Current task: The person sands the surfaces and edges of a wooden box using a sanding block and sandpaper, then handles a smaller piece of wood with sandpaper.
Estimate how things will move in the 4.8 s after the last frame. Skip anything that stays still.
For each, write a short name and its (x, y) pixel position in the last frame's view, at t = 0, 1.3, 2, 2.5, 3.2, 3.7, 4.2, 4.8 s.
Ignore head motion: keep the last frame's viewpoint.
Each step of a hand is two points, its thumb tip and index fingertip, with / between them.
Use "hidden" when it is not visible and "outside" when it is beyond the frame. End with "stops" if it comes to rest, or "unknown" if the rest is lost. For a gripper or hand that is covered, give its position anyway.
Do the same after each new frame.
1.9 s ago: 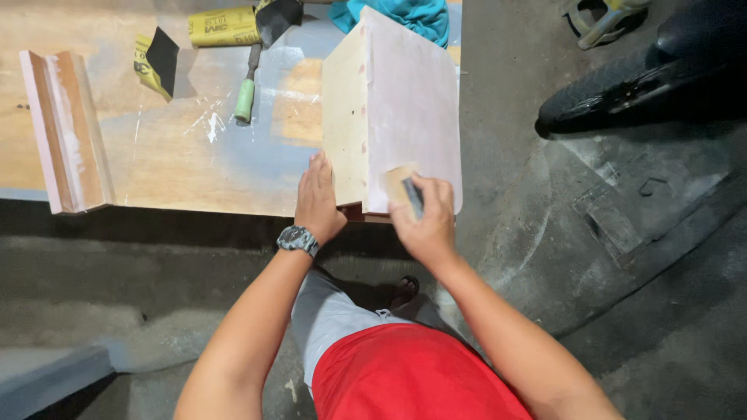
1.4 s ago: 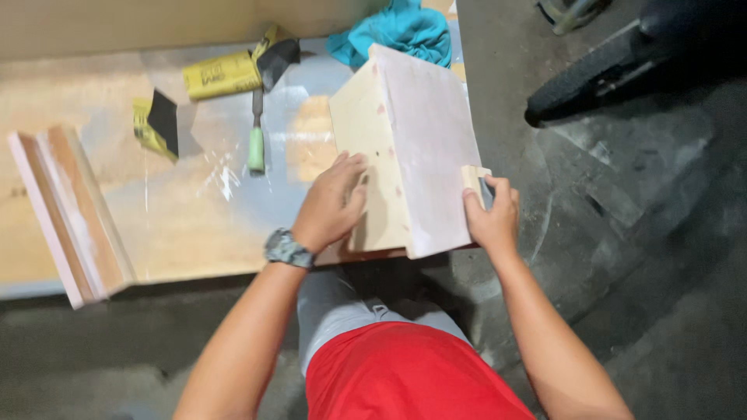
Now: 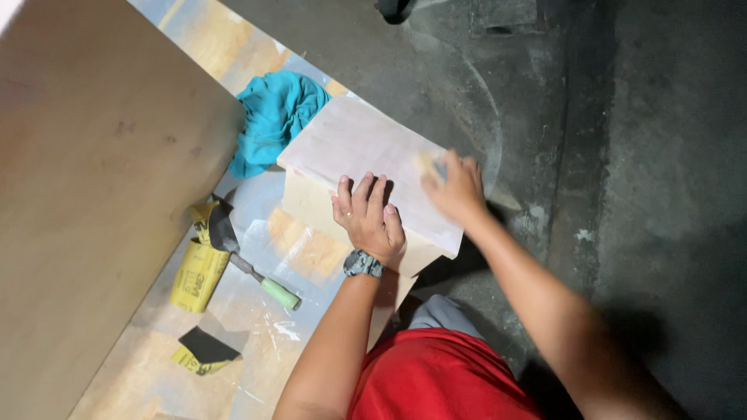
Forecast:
small wooden sanding block: (432, 168) (427, 184) (417, 166) (394, 162) (382, 160) (380, 141) (376, 135) (372, 114)
worn gray folded sandpaper: (440, 170) (436, 189) (425, 170) (400, 166) (391, 165) (387, 145) (384, 137) (376, 117)
left hand: (390, 207)/(384, 176) (333, 174)/(339, 156) (331, 176)/(337, 156) (332, 176)/(338, 156) (331, 177)/(308, 142) (328, 180)/(303, 143) (328, 178)/(274, 155) (327, 180)/(270, 157)
right hand: (424, 181)/(440, 164) (422, 201)/(437, 180) (413, 182)/(426, 165) (387, 180)/(401, 160) (380, 177)/(388, 154) (375, 156)/(386, 137) (372, 154)/(385, 133) (363, 124)/(378, 113)

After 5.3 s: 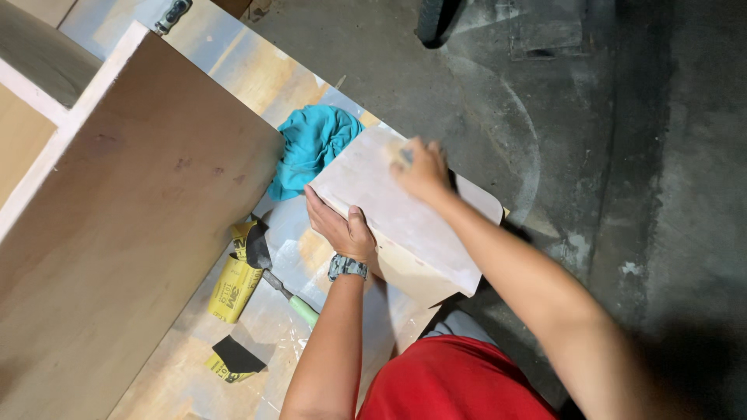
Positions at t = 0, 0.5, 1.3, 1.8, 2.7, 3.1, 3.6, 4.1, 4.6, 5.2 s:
small wooden sanding block: (400, 154) (394, 155) (380, 132) (368, 126) (384, 133) (368, 164) (357, 143) (374, 124) (394, 128) (393, 174)
worn gray folded sandpaper: (406, 156) (400, 156) (386, 134) (373, 129) (390, 134) (373, 166) (364, 146) (381, 126) (399, 130) (402, 179)
left hand: (354, 209)/(307, 185) (316, 202)/(310, 186) (317, 205)/(312, 187) (315, 203)/(310, 185) (317, 204)/(311, 186) (317, 202)/(311, 184) (315, 205)/(310, 187) (317, 205)/(311, 186) (315, 205)/(311, 187) (308, 218)/(318, 209)
right hand: (392, 166)/(406, 151) (386, 168)/(398, 151) (371, 143)/(387, 130) (357, 137)/(375, 127) (375, 143)/(387, 129) (359, 181)/(366, 157) (348, 160)/(359, 140) (366, 134)/(381, 121) (384, 139)/(398, 127) (389, 193)/(397, 168)

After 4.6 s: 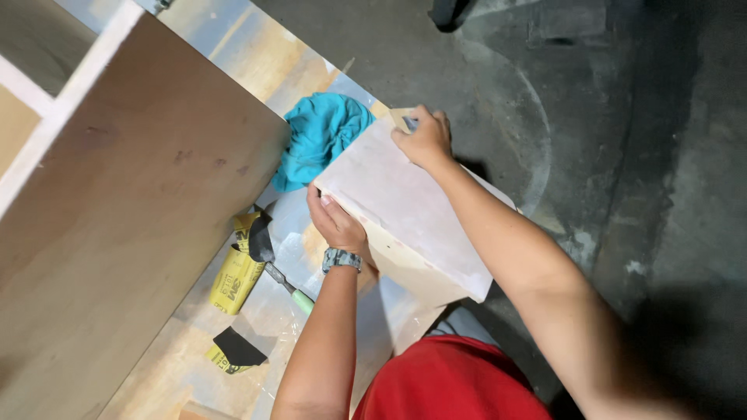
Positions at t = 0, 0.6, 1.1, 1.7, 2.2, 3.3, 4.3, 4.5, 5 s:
small wooden sanding block: (405, 120) (402, 169) (446, 140) (482, 199) (489, 211) (506, 199) (470, 216) (471, 231) (478, 228)
worn gray folded sandpaper: (411, 123) (411, 175) (454, 139) (492, 194) (480, 222) (515, 204) (468, 226) (467, 242) (472, 239)
left hand: (321, 200)/(317, 180) (313, 212)/(323, 202) (313, 210)/(324, 204) (346, 179)/(307, 169) (473, 235)/(452, 204) (382, 198)/(367, 181) (350, 176)/(333, 157) (349, 178)/(338, 161) (348, 185)/(344, 171)
right hand: (394, 131)/(410, 119) (398, 190)/(407, 163) (444, 132)/(453, 123) (485, 192)/(480, 177) (503, 198)/(472, 196) (501, 214)/(526, 180) (466, 232)/(470, 206) (463, 254)/(460, 227) (470, 252)/(465, 228)

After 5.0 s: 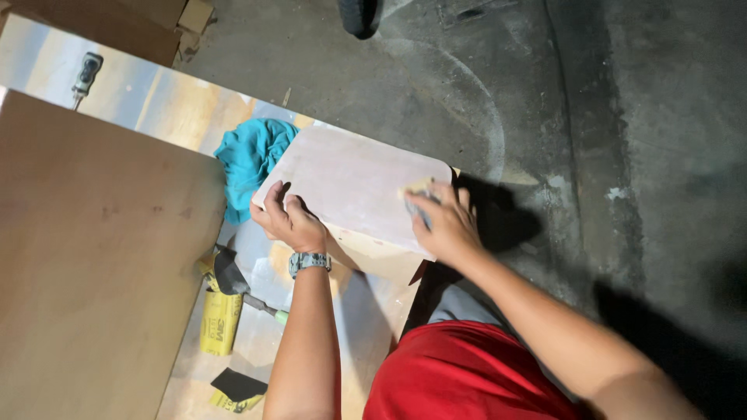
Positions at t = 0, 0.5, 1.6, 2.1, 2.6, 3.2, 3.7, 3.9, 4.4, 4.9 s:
small wooden sanding block: (418, 196) (430, 188) (418, 148) (407, 144) (401, 150) (357, 203) (341, 192) (378, 130) (361, 140) (315, 168)
worn gray folded sandpaper: (417, 208) (429, 198) (412, 154) (402, 151) (395, 160) (359, 211) (345, 202) (369, 136) (353, 152) (316, 178)
left hand: (290, 196)/(282, 185) (293, 198)/(286, 187) (290, 199)/(281, 187) (291, 199)/(281, 187) (290, 200)/(283, 188) (291, 201)/(284, 190) (292, 201)/(283, 189) (293, 200)/(284, 187) (291, 202)/(281, 189) (288, 201)/(247, 198)
right hand: (418, 219)/(408, 199) (427, 207)/(422, 188) (411, 161)/(409, 145) (402, 157)/(400, 144) (394, 164)/(391, 151) (361, 231)/(342, 208) (346, 218)/(330, 198) (368, 144)/(366, 127) (351, 157)/(348, 143) (313, 188)/(300, 170)

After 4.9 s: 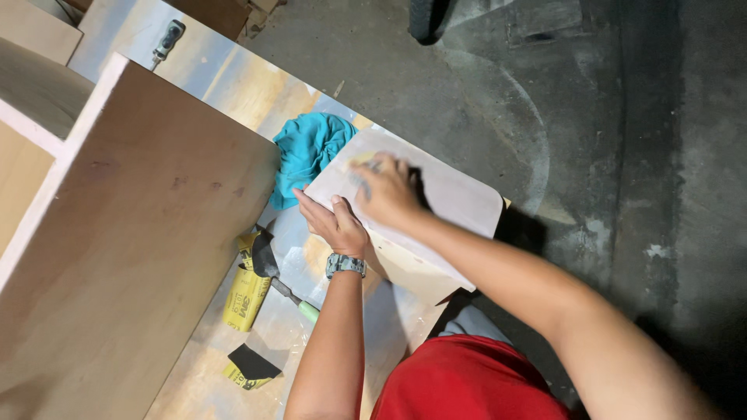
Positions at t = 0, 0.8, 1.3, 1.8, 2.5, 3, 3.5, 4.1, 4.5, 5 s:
small wooden sanding block: (366, 171) (405, 122) (533, 204) (557, 233) (452, 262) (387, 304) (332, 331) (318, 343) (356, 300) (351, 318)
worn gray folded sandpaper: (365, 182) (401, 125) (533, 210) (558, 241) (467, 266) (386, 303) (335, 349) (316, 362) (327, 340) (352, 336)
left hand: (336, 199)/(297, 188) (332, 198)/(297, 185) (394, 198)/(359, 175) (521, 284)/(502, 248) (386, 269)/(392, 282) (375, 308)/(375, 284) (335, 348)/(326, 330) (316, 361)/(305, 341) (322, 340)/(310, 323) (349, 335)/(343, 310)
right hand: (361, 191)/(352, 170) (398, 134)/(399, 118) (537, 197)/(539, 183) (567, 229)/(568, 212) (473, 251)/(458, 231) (383, 306)/(377, 274) (360, 332)/(349, 312) (361, 337)/(355, 321) (369, 302)/(369, 289) (360, 306)/(350, 299)

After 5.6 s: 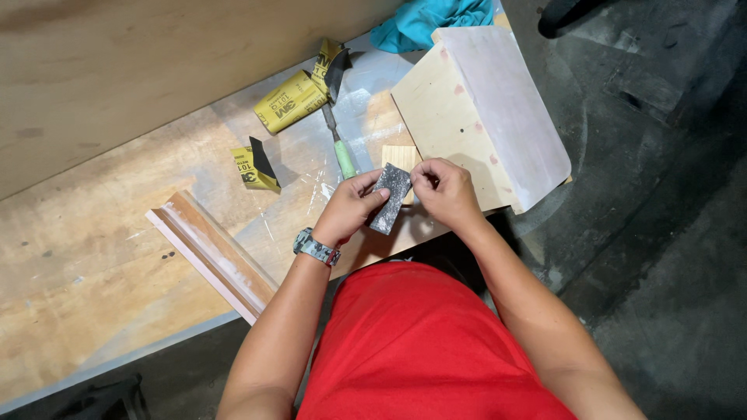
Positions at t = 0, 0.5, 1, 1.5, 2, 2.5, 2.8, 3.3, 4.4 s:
worn gray folded sandpaper: (389, 198) (386, 194) (386, 200) (387, 204) (385, 208) (386, 223) (389, 222) (386, 228) (471, 238)
left hand: (393, 194)/(392, 170) (387, 186)/(386, 164) (392, 185)/(395, 169) (394, 179)/(403, 175) (391, 183)/(399, 178) (397, 195)/(405, 188) (399, 196)/(409, 187) (399, 202)/(414, 196) (475, 226)/(477, 218)
right hand: (415, 177)/(413, 176) (421, 177)/(415, 172) (408, 179)/(407, 176) (404, 185)/(403, 185) (401, 188)/(400, 190) (418, 186)/(416, 188) (415, 193)/(413, 189) (424, 194)/(418, 196) (544, 252)/(543, 232)

